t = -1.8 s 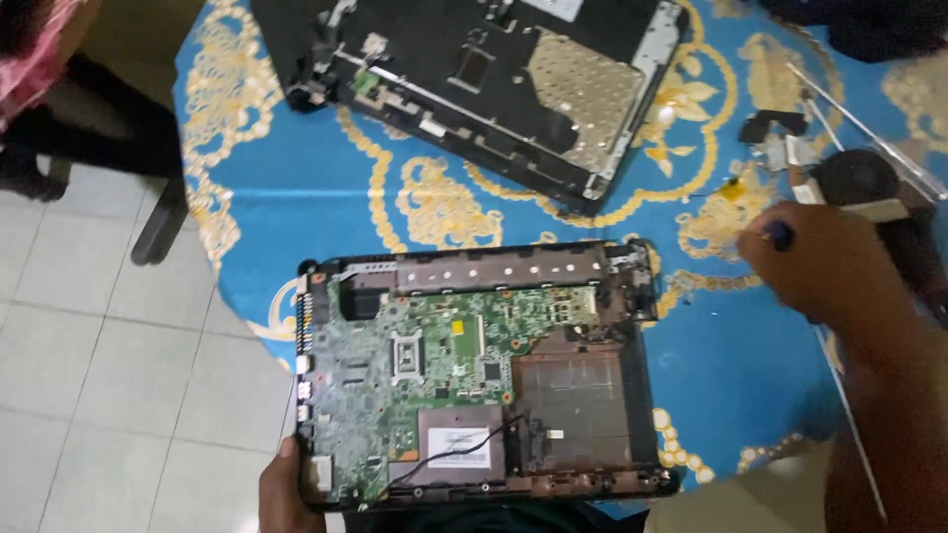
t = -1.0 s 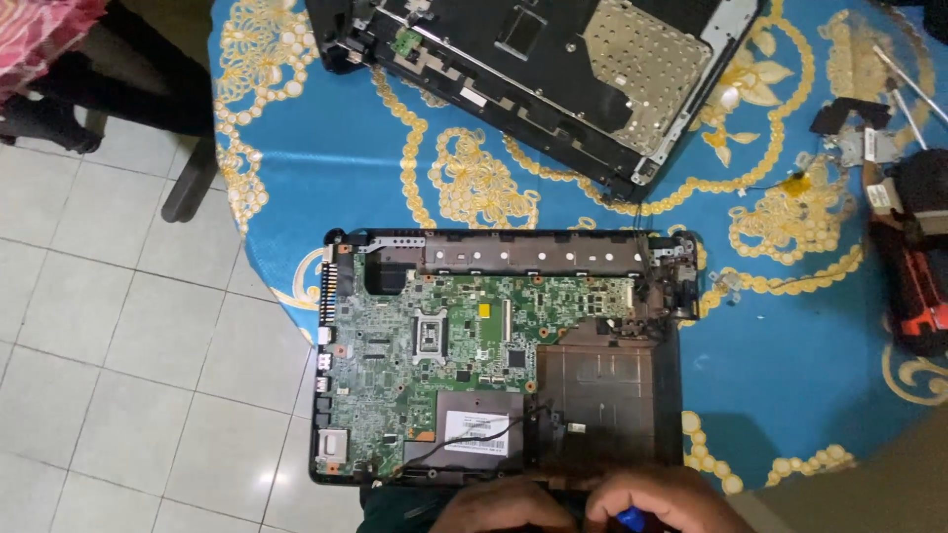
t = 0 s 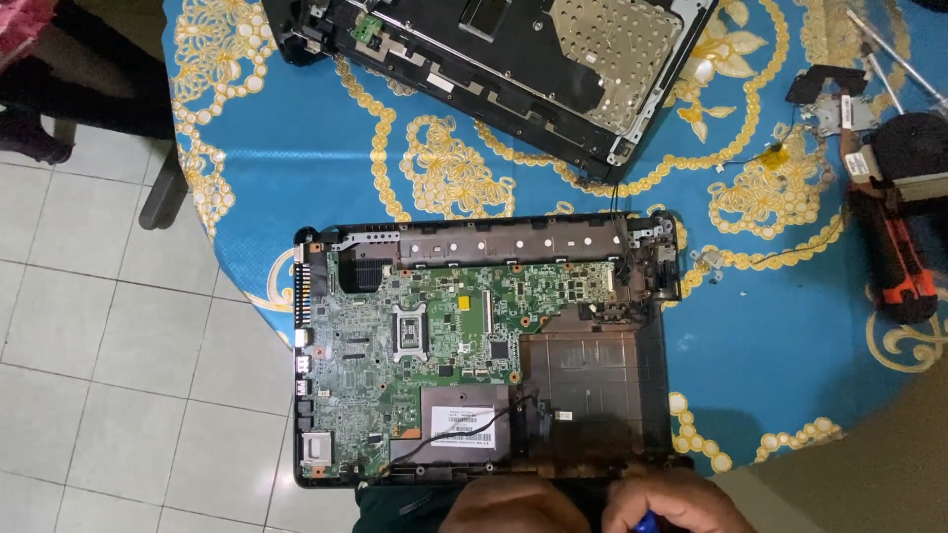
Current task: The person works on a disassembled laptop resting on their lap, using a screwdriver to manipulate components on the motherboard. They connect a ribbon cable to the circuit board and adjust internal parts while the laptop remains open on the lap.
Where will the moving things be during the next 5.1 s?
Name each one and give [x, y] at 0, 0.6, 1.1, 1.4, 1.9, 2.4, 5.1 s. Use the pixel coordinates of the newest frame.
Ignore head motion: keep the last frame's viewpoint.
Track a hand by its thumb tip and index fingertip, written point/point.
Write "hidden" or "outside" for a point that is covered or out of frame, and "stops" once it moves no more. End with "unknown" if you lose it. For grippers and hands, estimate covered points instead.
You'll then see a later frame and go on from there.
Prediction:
long screwdriver with black handle and blue cap: [646, 523] [708, 500] [766, 478] [744, 429] [749, 411] [752, 409] [830, 383]
left hand: outside outside outside outside outside outside [436, 481]/[455, 461]
right hand: outside outside/[936, 467] [668, 341]/[647, 310] [647, 303]/[625, 308] [630, 288]/[631, 308] [626, 286]/[635, 311] [914, 467]/[881, 443]

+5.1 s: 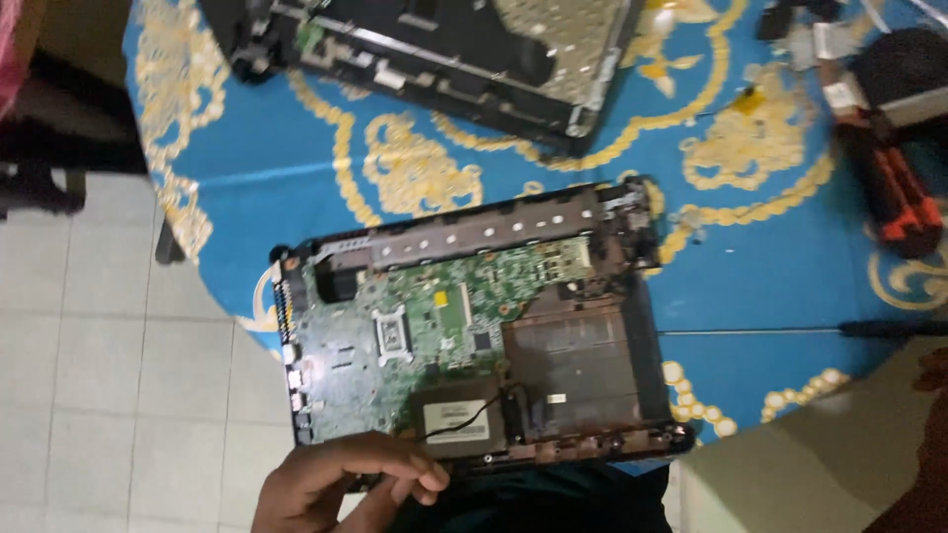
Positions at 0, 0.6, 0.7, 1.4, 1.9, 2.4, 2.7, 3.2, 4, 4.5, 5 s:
left hand: [410, 482]/[426, 460] [625, 445]/[639, 439] [624, 435]/[651, 421] [571, 297]/[575, 238] [577, 290]/[578, 244] [576, 298]/[573, 256] [578, 298]/[574, 265] [564, 301]/[573, 269] [581, 280]/[574, 268] [585, 277]/[578, 258] [584, 287]/[586, 262]
right hand: [942, 409]/[905, 388] [646, 469]/[671, 439] [669, 449]/[678, 420] [724, 310]/[715, 283] [608, 319]/[610, 298] [573, 295]/[597, 274] [573, 290]/[591, 278] [575, 287]/[591, 277] [581, 281]/[594, 267] stops

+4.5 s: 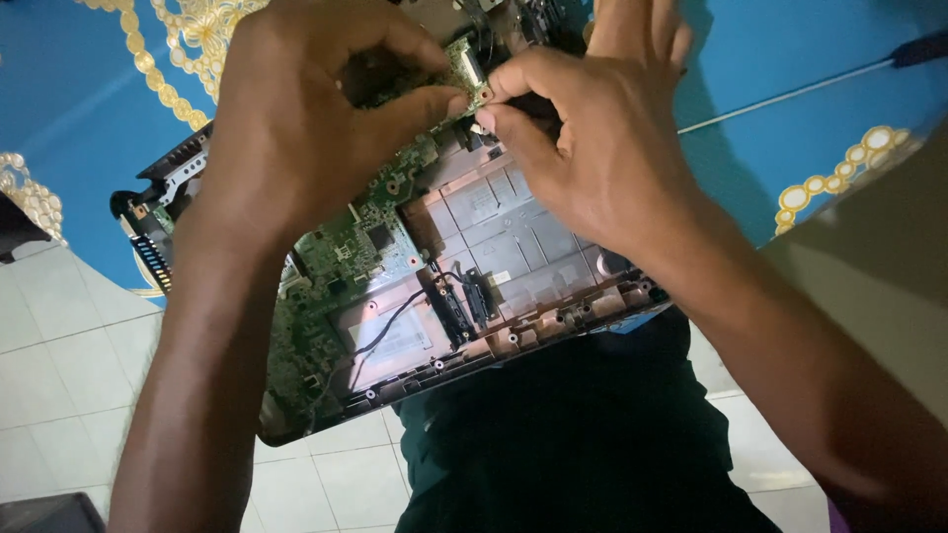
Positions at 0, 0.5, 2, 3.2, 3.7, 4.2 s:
left hand: [468, 96]/[445, 67] [472, 111]/[455, 67] [508, 88]/[468, 94] [425, 95]/[449, 82] [445, 75]/[449, 87] [461, 78]/[459, 89]
right hand: [490, 113]/[503, 86] [489, 111]/[504, 82] [512, 111]/[524, 103] [543, 125]/[479, 116] [556, 135]/[487, 115] [554, 146]/[481, 117]

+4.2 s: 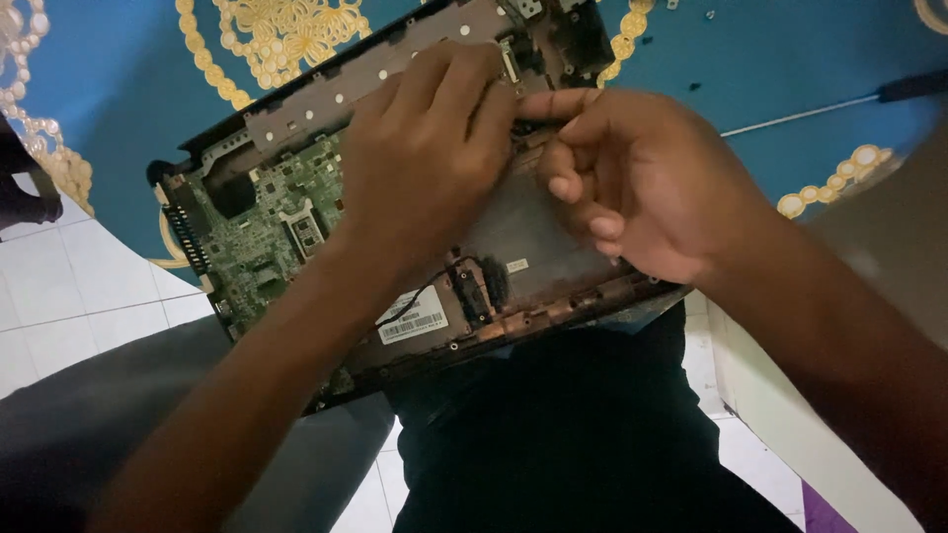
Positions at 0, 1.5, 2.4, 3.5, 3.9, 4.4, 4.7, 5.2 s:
black cable with drive connector: [422, 290] [422, 290] [422, 290] [455, 296] [459, 300] [464, 329] [473, 326] [467, 332]
left hand: [498, 75]/[497, 83] [441, 139]/[420, 53] [238, 430]/[231, 410] [320, 413]/[300, 387] [321, 415]/[303, 387] [323, 417]/[307, 387] stops
right hand: [581, 138]/[513, 111] [612, 122]/[548, 89] [433, 303]/[410, 285] [544, 303]/[523, 251] [533, 305]/[516, 257] [541, 296]/[509, 237] [569, 336]/[535, 269] [568, 356]/[530, 278]

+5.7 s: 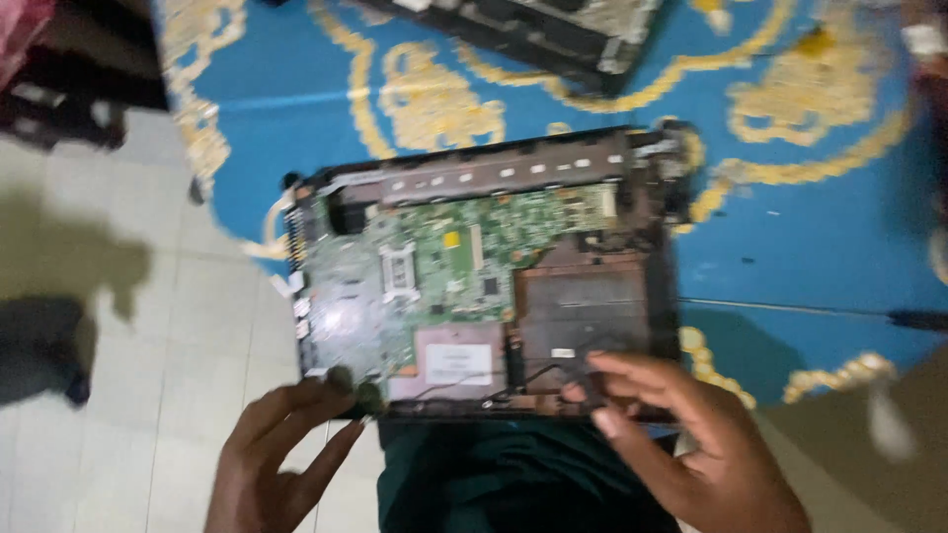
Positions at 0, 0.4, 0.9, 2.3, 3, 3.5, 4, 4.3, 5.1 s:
black cable with drive connector: [496, 391] [485, 365] [496, 397] [513, 393] [527, 397] [519, 401] [523, 395] stops
left hand: [357, 432]/[351, 396] [361, 427]/[349, 402] [413, 453]/[407, 397] [403, 432]/[415, 411] [420, 426]/[432, 405] [418, 453]/[428, 410] [414, 428]/[420, 417] [417, 431]/[422, 414] [424, 420]/[429, 413]
right hand: [605, 410]/[589, 351] [593, 386]/[595, 333] [615, 424]/[596, 366] [619, 398]/[602, 357] [615, 394]/[596, 369] [618, 397]/[588, 372] [611, 405]/[598, 385] [615, 416]/[605, 390] [618, 400]/[607, 386]

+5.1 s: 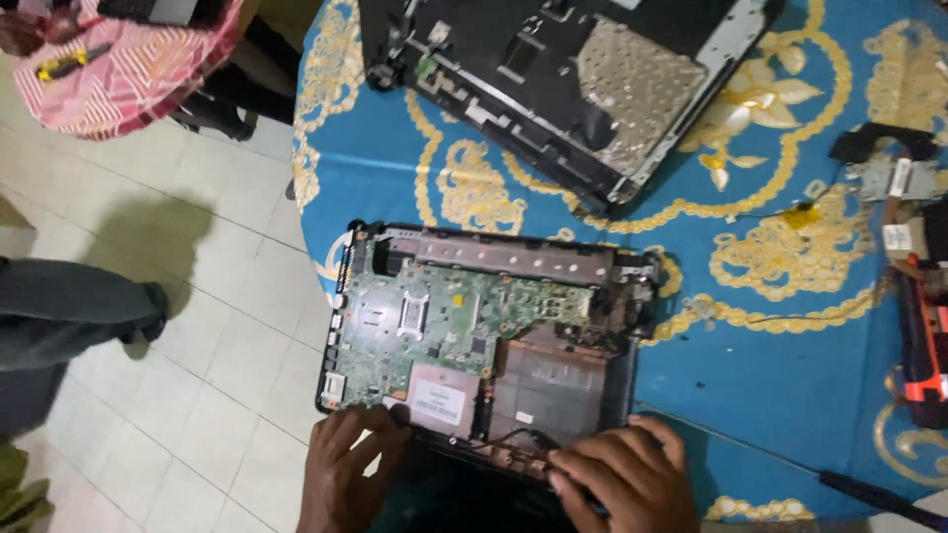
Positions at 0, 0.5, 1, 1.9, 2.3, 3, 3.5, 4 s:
black cable with drive connector: [486, 443] [470, 441] [461, 443] [506, 444] [501, 441] [490, 439] [496, 441] [477, 435]
left hand: [403, 438]/[406, 432] [382, 458]/[380, 439] [354, 464]/[361, 459] [342, 482]/[343, 476] [319, 417]/[287, 371] [343, 423]/[315, 371] [352, 414]/[318, 367] [348, 425]/[343, 399]
right hand: [554, 471]/[553, 457] [540, 460]/[554, 447] [563, 463]/[572, 445] [580, 464]/[585, 443] [581, 467]/[584, 445] [563, 449]/[567, 437] [567, 451]/[572, 442] [551, 447]/[550, 434]

